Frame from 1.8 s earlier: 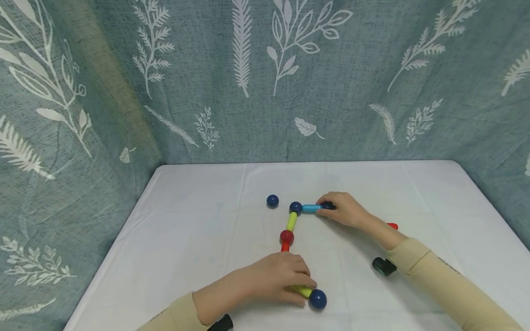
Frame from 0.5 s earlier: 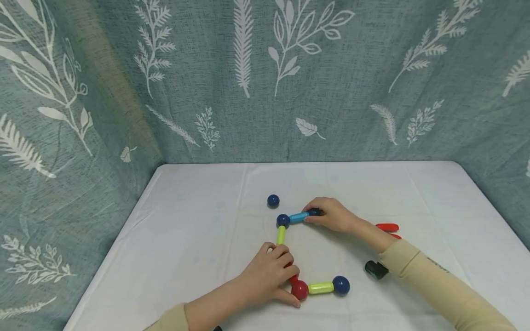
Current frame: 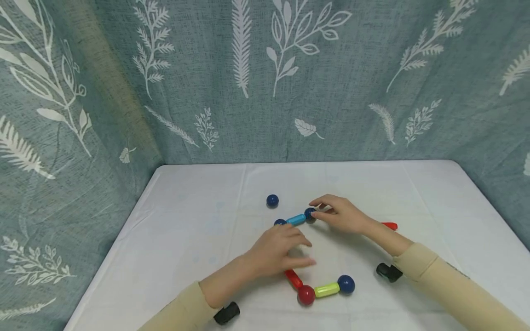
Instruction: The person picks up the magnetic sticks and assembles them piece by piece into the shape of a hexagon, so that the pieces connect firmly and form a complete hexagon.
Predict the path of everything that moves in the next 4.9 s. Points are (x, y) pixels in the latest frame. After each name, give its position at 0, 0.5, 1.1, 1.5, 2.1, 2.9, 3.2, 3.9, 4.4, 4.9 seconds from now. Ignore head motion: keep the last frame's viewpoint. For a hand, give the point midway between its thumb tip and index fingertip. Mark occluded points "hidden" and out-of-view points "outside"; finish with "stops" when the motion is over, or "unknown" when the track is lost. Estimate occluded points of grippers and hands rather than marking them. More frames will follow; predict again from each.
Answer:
magnetic stick and ball assembly: (299, 257) (299, 257) (300, 257) (298, 260) (291, 265) (288, 263) (289, 264) (291, 260) stops
red magnetic stick: (388, 225) (388, 225) (364, 219) (327, 217) (308, 218) (302, 218) (302, 218) (302, 218) (303, 218) (306, 216)
dark blue magnetic ball: (272, 200) (272, 200) (272, 200) (272, 200) (272, 200) (273, 201) (293, 198) (318, 213) stops
left hand: (300, 253) (302, 212) (302, 212) (298, 214) (290, 218) (285, 220) (286, 220) (285, 220) (298, 217) (305, 215)
right hand: (300, 208) (349, 213) (350, 219) (315, 215) (297, 217) (262, 200) (279, 197) (304, 210) (306, 210) (338, 216)

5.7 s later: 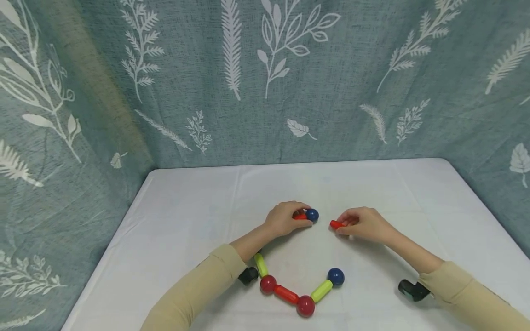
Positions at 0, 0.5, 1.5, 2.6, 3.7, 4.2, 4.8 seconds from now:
magnetic stick and ball assembly: (287, 261) (290, 259) (298, 228) (297, 231) (307, 226) stops
red magnetic stick: (300, 217) (299, 217) (320, 206) (317, 216) (326, 208) stops
red magnetic stick: (340, 225) (325, 224) (336, 228) (322, 241) (334, 232) stops
dark blue magnetic ball: (312, 215) (312, 216) (336, 211) (330, 226) (340, 214) (341, 215) (342, 217)
left hand: (300, 215) (299, 215) (302, 262) (290, 228) (269, 214) (278, 249) (271, 216)
right hand: (326, 226) (312, 222) (320, 210) (308, 221) (317, 212) (312, 245) (318, 213)

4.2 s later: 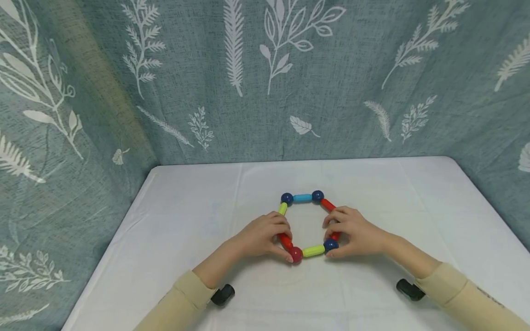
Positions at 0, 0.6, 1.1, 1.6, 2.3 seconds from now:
left hand: (280, 248) (273, 214) stops
right hand: (314, 244) (320, 212) (324, 212) stops

